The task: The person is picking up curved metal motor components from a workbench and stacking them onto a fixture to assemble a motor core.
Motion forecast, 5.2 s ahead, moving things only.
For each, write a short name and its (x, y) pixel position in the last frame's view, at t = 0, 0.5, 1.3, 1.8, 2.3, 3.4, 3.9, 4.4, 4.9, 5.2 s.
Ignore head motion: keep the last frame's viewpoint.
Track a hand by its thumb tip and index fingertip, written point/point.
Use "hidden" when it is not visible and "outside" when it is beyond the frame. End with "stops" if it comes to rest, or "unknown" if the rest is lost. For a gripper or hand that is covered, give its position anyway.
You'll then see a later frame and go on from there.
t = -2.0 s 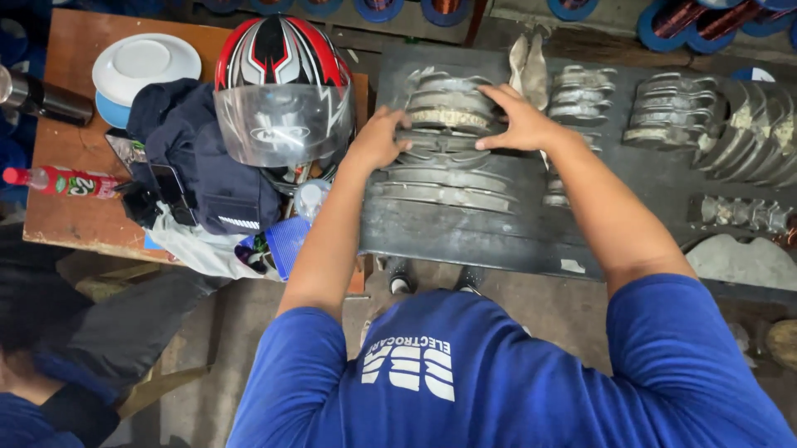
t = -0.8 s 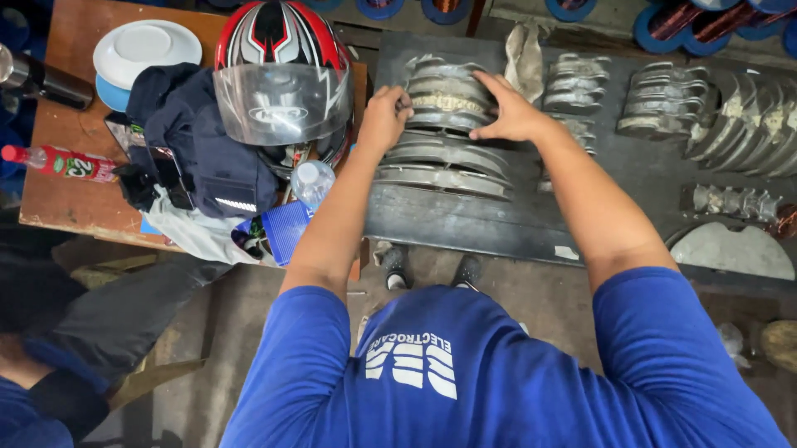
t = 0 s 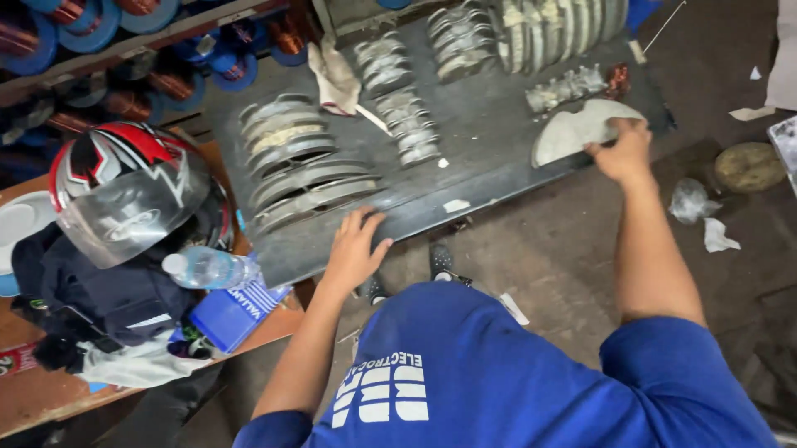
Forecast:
left hand: (388, 241)/(383, 217) (390, 295)/(385, 275) (362, 443)/outside (422, 362)/(398, 341) (414, 419)/(387, 405) outside outside outside outside outside
right hand: (586, 146)/(607, 122) (612, 83)/(608, 70) (374, 308)/(389, 312) (384, 334)/(357, 331) outside/(391, 435) outside outside outside outside outside

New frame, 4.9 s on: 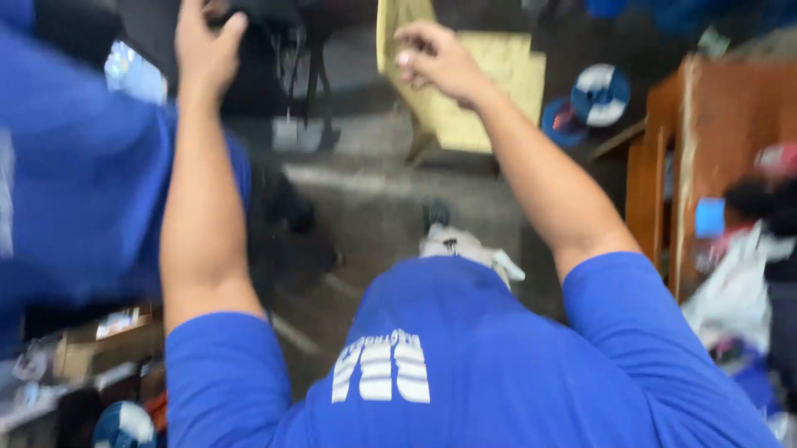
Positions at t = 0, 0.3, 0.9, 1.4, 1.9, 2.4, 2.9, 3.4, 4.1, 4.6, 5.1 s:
left hand: (239, 18)/(222, 3) outside unknown
right hand: (401, 58)/(396, 39) outside outside outside outside outside outside outside outside outside outside

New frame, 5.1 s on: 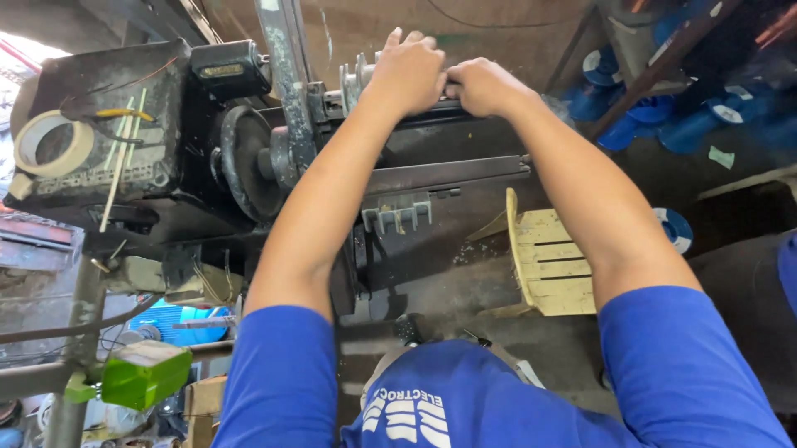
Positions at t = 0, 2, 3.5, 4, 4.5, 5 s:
rotating winding arm with stepped metal forms: (359, 85) (383, 84) hidden hidden hidden hidden
left hand: (444, 81)/(433, 69) (216, 74)/(184, 48) outside outside outside outside
right hand: (454, 90)/(456, 94) (506, 86)/(509, 57) outside outside outside outside

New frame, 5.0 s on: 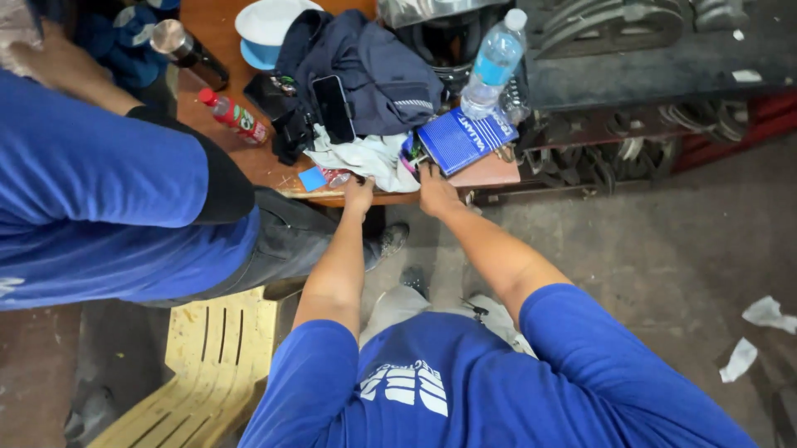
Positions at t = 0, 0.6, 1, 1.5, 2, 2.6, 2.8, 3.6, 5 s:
grey D-shaped metal coil form: hidden (435, 184) (396, 229) (208, 435) outside outside outside outside outside
left hand: (374, 177)/(359, 171) (382, 181)/(365, 177) (362, 224)/(370, 218) outside/(189, 444) outside outside outside outside outside
right hand: (430, 197)/(424, 165) (450, 181)/(446, 176) (407, 219)/(407, 219) outside/(215, 428) outside outside outside outside outside

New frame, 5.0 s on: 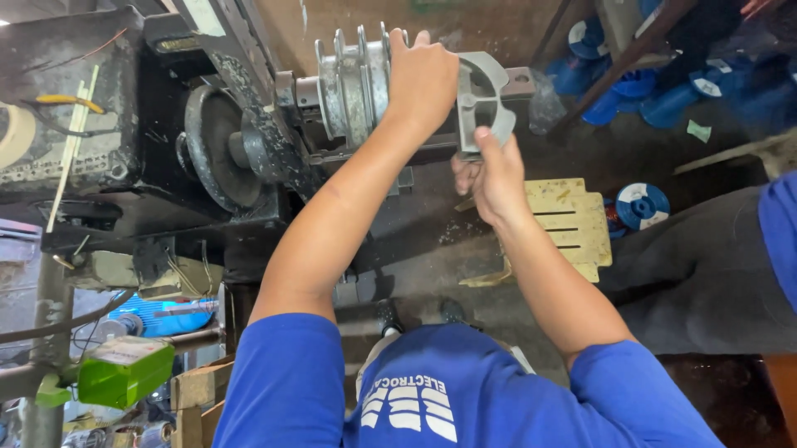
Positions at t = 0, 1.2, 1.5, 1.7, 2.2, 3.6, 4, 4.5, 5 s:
grey D-shaped metal coil form: (481, 102) (491, 93) (481, 104) (482, 98) (487, 101) (94, 159) (309, 221) (514, 226) (542, 198)
left hand: (435, 74)/(439, 94) (441, 74)/(444, 83) (437, 74)/(436, 77) (433, 73)/(437, 75) (435, 65)/(441, 61) (67, 199)/(55, 188) (274, 243)/(268, 227) (430, 218)/(428, 198) (413, 71)/(426, 77)
right hand: (487, 122)/(486, 125) (480, 128)/(482, 130) (485, 125)/(480, 131) (481, 127)/(485, 129) (492, 125)/(489, 127) (137, 96)/(158, 95) (339, 195)/(351, 188) (529, 235)/(538, 232) (562, 200)/(558, 183)

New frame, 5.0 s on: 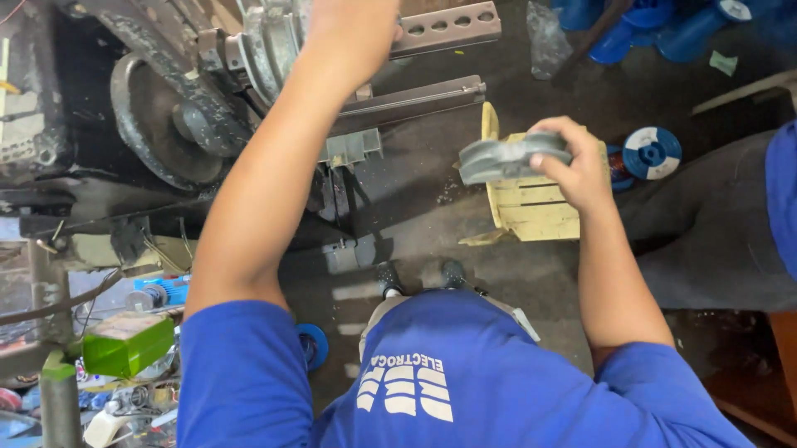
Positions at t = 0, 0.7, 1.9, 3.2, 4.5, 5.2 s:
grey D-shaped metal coil form: (513, 157) (476, 102) (432, 93) (439, 93) (438, 94) (335, 58)
small half-round metal coil form: hidden hidden (351, 41) (350, 16) outside (224, 17)
left hand: (363, 18)/(378, 25) (412, 33)/outside (365, 92)/outside (367, 72)/outside (301, 72)/outside (288, 87)/outside
right hand: (533, 158)/(531, 139) (440, 18)/(440, 2) (391, 28)/(402, 14) (394, 38)/(402, 11) (392, 35)/(389, 5) outside

